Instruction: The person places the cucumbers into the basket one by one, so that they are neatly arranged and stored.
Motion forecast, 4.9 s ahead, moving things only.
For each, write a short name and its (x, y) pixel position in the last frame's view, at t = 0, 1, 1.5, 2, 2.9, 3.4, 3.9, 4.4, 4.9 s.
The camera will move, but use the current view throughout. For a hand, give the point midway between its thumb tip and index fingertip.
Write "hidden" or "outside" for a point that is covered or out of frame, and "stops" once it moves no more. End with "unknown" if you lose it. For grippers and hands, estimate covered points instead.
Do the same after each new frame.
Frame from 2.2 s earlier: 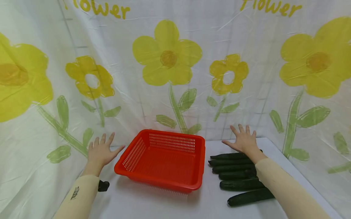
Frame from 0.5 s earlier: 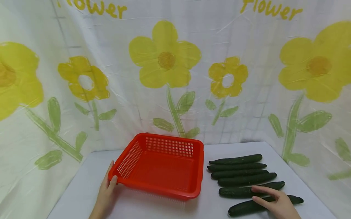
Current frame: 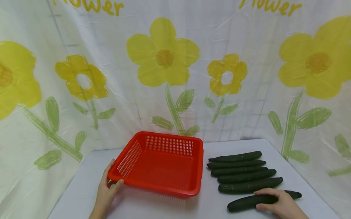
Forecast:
long dark green cucumber: (263, 200) (265, 198) (264, 195) (264, 192) (263, 182) (254, 170) (245, 165) (234, 161) (223, 156)
right hand: (254, 200) (255, 196) (255, 194) (255, 190) (254, 179) (247, 166) (238, 163) (226, 159) (215, 155)

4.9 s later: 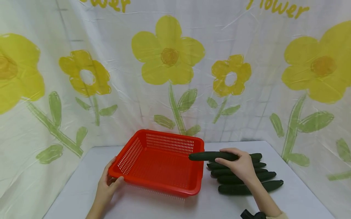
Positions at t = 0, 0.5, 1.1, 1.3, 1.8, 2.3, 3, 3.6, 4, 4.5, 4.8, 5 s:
long dark green cucumber: (224, 156) (217, 153) (204, 150) (198, 150) (189, 144) (181, 140) (174, 132) (166, 136) (167, 140) (168, 144) (169, 147) (169, 147)
right hand: (216, 155) (210, 152) (196, 149) (190, 149) (181, 144) (174, 139) (166, 131) (158, 134) (159, 138) (161, 142) (160, 145) (160, 145)

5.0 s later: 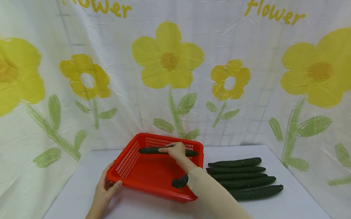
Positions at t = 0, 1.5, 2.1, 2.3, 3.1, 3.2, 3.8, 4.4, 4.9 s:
long dark green cucumber: (168, 151) (165, 160) stops
right hand: (159, 149) (157, 144) (192, 152) (203, 159) (241, 177) (242, 178) (244, 182) (249, 187) (248, 193)

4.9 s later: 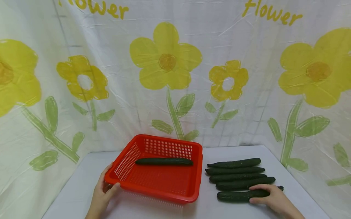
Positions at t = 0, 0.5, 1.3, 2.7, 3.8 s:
speckled dark green cucumber: (250, 196) (250, 196) (250, 195) (253, 186) (242, 179)
right hand: (248, 193) (248, 195) (248, 195) (254, 185) (235, 178)

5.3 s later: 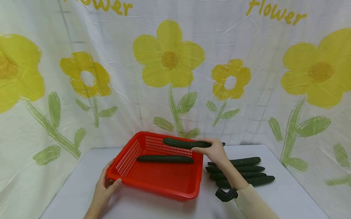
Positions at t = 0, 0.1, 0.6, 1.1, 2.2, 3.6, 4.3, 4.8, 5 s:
speckled dark green cucumber: (193, 145) (190, 143) (178, 138) (167, 136) (163, 154) (165, 165) (166, 170) stops
right hand: (191, 145) (188, 143) (175, 138) (163, 136) (158, 153) (160, 160) (159, 149) (181, 151) (193, 154)

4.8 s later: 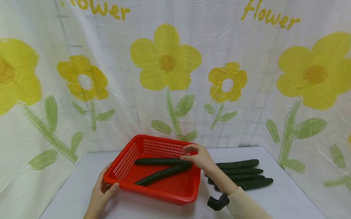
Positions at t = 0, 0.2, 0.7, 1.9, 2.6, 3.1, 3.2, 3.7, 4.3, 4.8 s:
right hand: (179, 153) (191, 157) (215, 169) (237, 180) (239, 187) (238, 187) (238, 187) (239, 187) (238, 184) (240, 180)

